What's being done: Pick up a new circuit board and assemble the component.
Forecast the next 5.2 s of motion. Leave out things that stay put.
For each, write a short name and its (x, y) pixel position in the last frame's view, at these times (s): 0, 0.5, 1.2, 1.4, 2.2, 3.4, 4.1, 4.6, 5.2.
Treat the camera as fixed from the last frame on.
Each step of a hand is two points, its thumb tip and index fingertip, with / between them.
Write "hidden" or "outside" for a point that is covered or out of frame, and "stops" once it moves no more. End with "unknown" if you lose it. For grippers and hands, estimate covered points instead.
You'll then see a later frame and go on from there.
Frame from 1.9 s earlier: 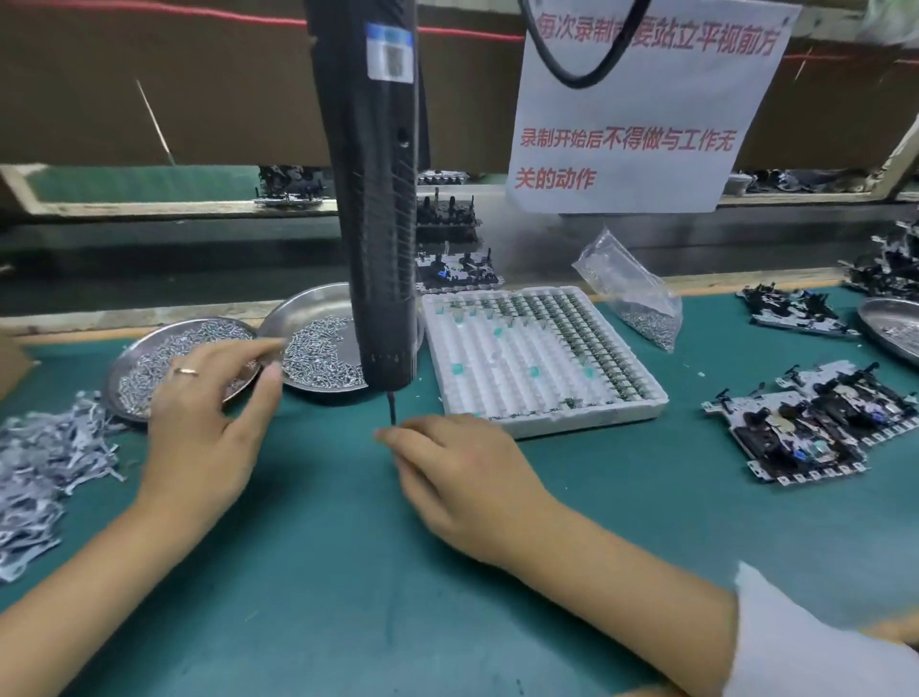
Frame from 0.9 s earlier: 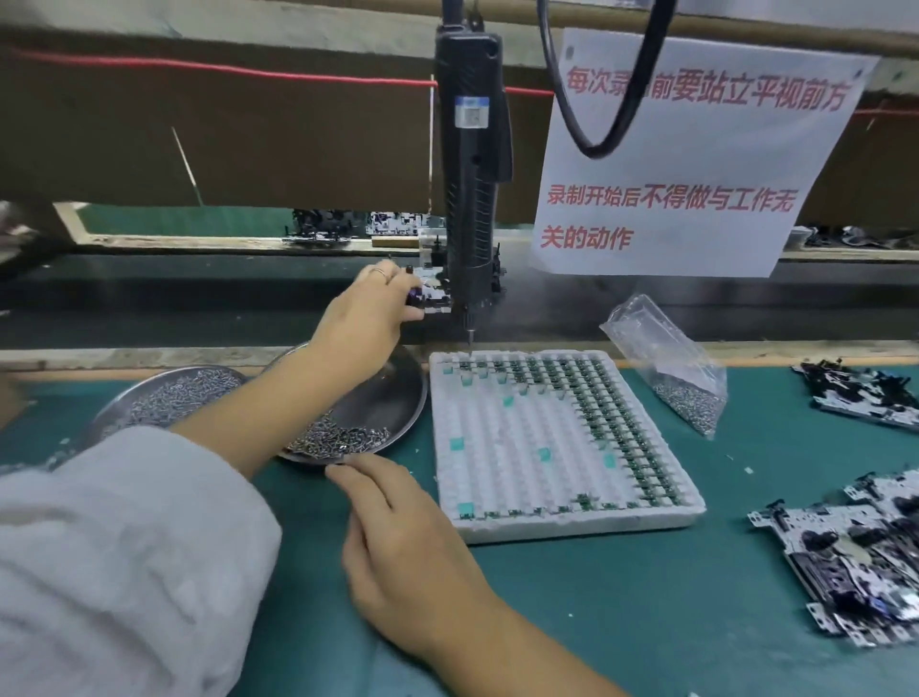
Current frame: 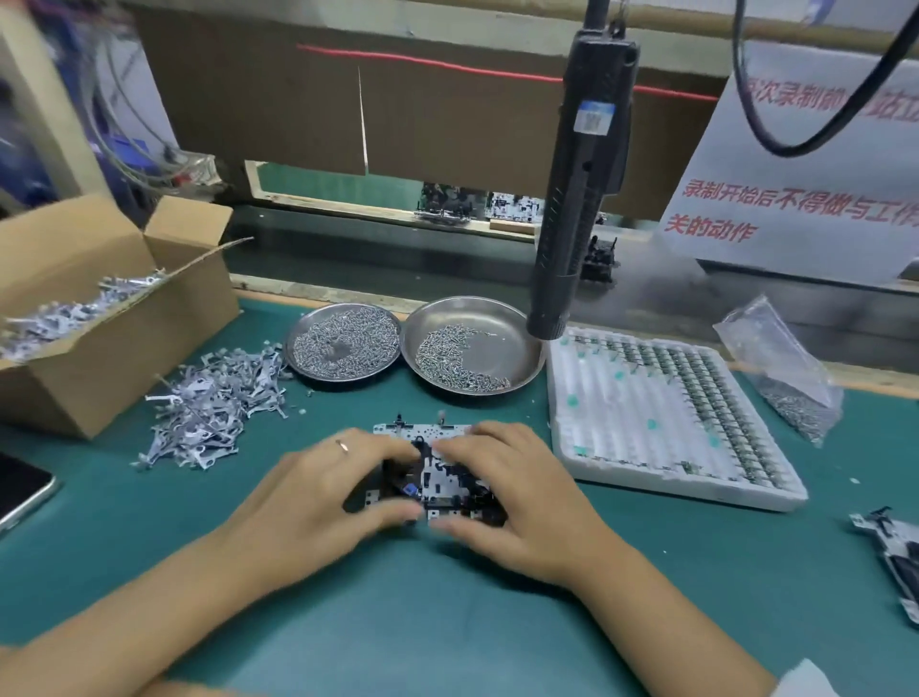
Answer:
black and silver circuit board assembly: (434, 471) (445, 456) (441, 456) (440, 456) (448, 446) stops
small grey metal lever: hidden hidden (274, 360) (277, 366) (475, 418) (456, 464) stops
left hand: (410, 494)/(407, 452) (293, 415)/(279, 392) (284, 366)/(284, 363) (290, 365)/(300, 352) (470, 418)/(470, 408) (450, 467)/(455, 452) (448, 465)/(464, 441) (451, 465)/(462, 438) (360, 352)/(357, 335)
right hand: (434, 505)/(436, 436) (438, 496)/(436, 427) (439, 494)/(438, 444) (438, 494)/(438, 445) (487, 431)/(478, 411) (469, 469)/(471, 466) (476, 456)/(476, 467) (488, 434)/(481, 446) (492, 429)/(484, 443)

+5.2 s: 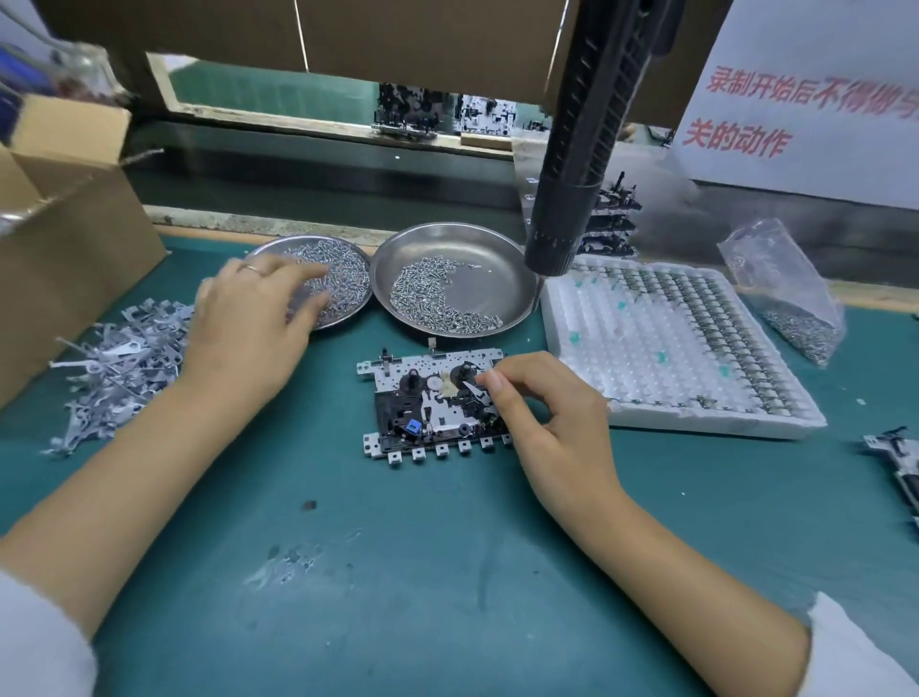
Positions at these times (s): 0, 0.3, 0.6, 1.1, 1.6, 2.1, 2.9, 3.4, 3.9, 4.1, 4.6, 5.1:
small metal and green component: hidden hidden hidden hidden hidden hidden hidden hidden hidden hidden (622, 276) (601, 321)
left hand: (322, 293)/(317, 272) (311, 301)/(312, 292) (311, 282)/(315, 287) (370, 304)/(372, 292) (386, 306)/(387, 285) (452, 324)/(446, 294) (459, 334)/(453, 305) (472, 348)/(486, 318) (434, 314)/(446, 298) (424, 311)/(428, 295) (436, 319)/(437, 294) (448, 328)/(453, 308)
right hand: (491, 375)/(481, 392) (487, 375)/(480, 398) (486, 375)/(479, 396) (470, 340)/(456, 322) (459, 307)/(451, 311) (451, 314)/(442, 314) (468, 332)/(452, 336) (479, 362)/(478, 363) (658, 290)/(640, 278) (668, 288)/(635, 288) (664, 275)/(626, 268) (589, 332)/(583, 325)

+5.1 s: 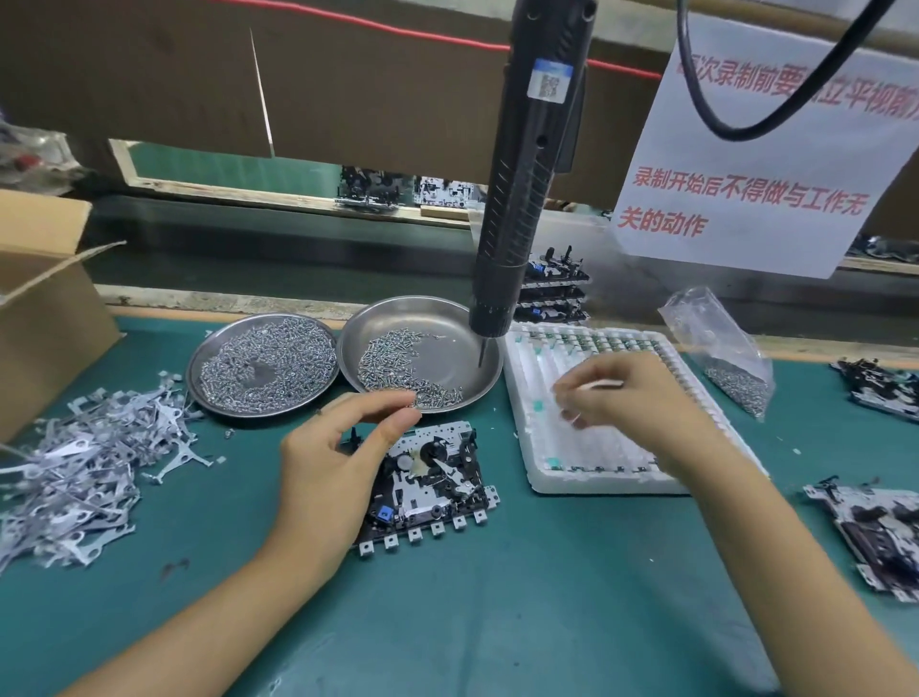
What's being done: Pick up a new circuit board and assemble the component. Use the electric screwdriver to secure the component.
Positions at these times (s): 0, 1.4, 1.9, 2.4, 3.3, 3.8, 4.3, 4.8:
black and silver circuit board assembly: (422, 486) (422, 486) (422, 486) (422, 486) (416, 489) (417, 478) (400, 489) (397, 491)
black electric screwdriver: (527, 155) (527, 155) (527, 155) (527, 155) (527, 155) (524, 189) (531, 268) (523, 272)
small metal and green component: (561, 395) (445, 442) (419, 478) (408, 502) (420, 508) (420, 499) hidden hidden
left hand: (417, 416)/(422, 397) (451, 441)/(444, 405) (414, 471)/(413, 433) (392, 446)/(404, 444) (428, 527)/(431, 500) (428, 522)/(434, 493) (423, 527)/(425, 502) (420, 529)/(420, 505)
right hand: (551, 405)/(545, 400) (451, 447)/(439, 429) (433, 495)/(421, 481) (423, 515)/(410, 506) (516, 355)/(547, 303) (452, 229)/(502, 202) (433, 326)/(477, 307) (431, 338)/(471, 324)

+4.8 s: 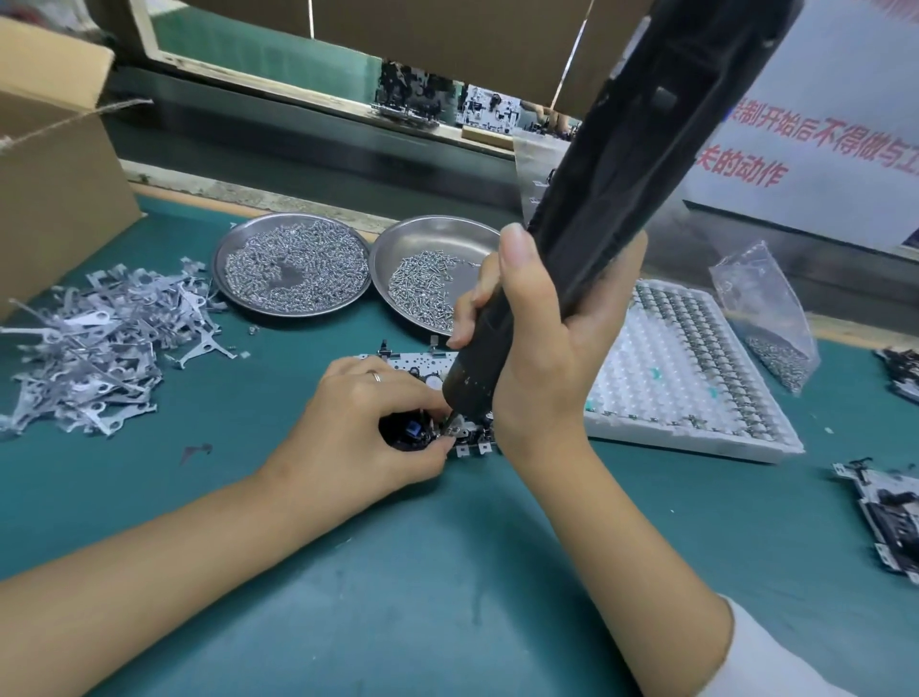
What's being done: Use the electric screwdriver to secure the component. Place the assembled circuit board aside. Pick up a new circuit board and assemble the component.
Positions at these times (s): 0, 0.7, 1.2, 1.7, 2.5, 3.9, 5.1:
black and silver circuit board assembly: (428, 407) (435, 406) (445, 409) (460, 483) (916, 513) (876, 495) (876, 495)
black and silver circuit board assembly: (612, 210) (612, 210) (612, 210) (612, 210) (612, 210) (599, 131) (436, 401)
black electric screwdriver: (610, 180) (608, 179) (652, 77) stops
left hand: (448, 447)/(449, 425) (454, 443)/(463, 412) (448, 387)/(453, 357) (345, 290)/(371, 282) (360, 294)/(385, 297) (554, 148)/(553, 116) (183, 374)/(180, 363)
right hand: (505, 234)/(551, 225) (513, 228)/(552, 222) (585, 286)/(647, 240) (377, 548)/(398, 530) (876, 572)/(856, 528) (482, 383)/(465, 366) (448, 436)/(422, 382)

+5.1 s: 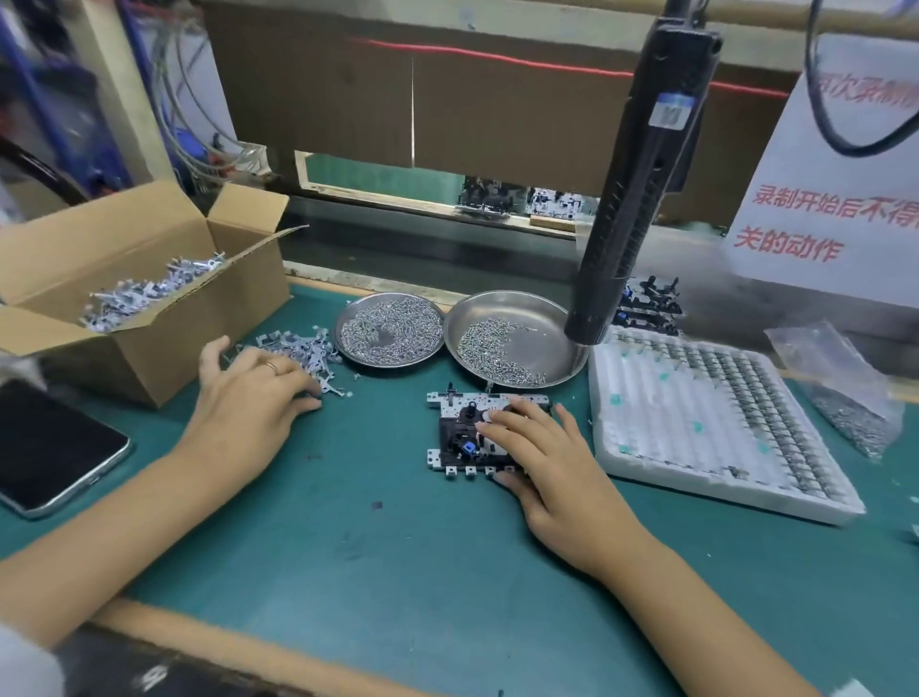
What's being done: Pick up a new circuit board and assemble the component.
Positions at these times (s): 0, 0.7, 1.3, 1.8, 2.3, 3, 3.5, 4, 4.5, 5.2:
small grey metal lever: hidden (344, 338) (523, 425) (512, 416) (502, 438) stops
left hand: (308, 408)/(307, 399) (347, 348)/(355, 329) (474, 414)/(520, 428) (497, 420)/(503, 407) (491, 443)/(498, 429) (495, 444)/(496, 434) (490, 442)/(500, 424) (501, 447)/(503, 424) (355, 387)/(345, 376) (405, 327)/(397, 328)
right hand: (496, 466)/(477, 420) (508, 440)/(493, 414) (527, 421)/(513, 402) (527, 410)/(531, 397) (526, 435)/(516, 426) (508, 457)/(499, 435) (512, 447)/(512, 449) (533, 417)/(524, 424) (532, 419)/(523, 426) (507, 368)/(491, 342)

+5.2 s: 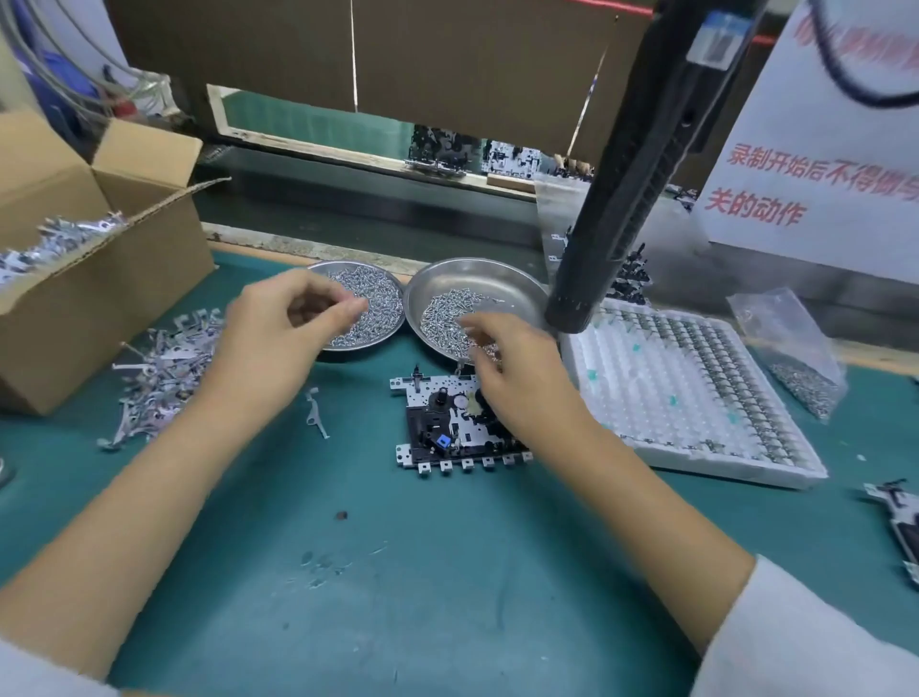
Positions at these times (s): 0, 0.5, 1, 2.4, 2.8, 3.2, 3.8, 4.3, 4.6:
small metal and green component: hidden hidden hidden hidden hidden hidden (724, 387) (673, 357) (503, 381)
left hand: (361, 303)/(352, 304) (439, 369)/(437, 352) (501, 363)/(492, 325) (501, 390)/(511, 362) (486, 366)/(493, 353) (486, 369)/(488, 349) (487, 369)/(493, 348) (491, 373)/(496, 350) (498, 379)/(505, 353)
right hand: (479, 346)/(460, 317) (461, 340)/(451, 327) (494, 355)/(507, 325) (523, 369)/(519, 368) (754, 401)/(718, 383) (750, 398)/(709, 376) (748, 399)/(712, 377) (678, 360)/(675, 353) (517, 389)/(511, 379)

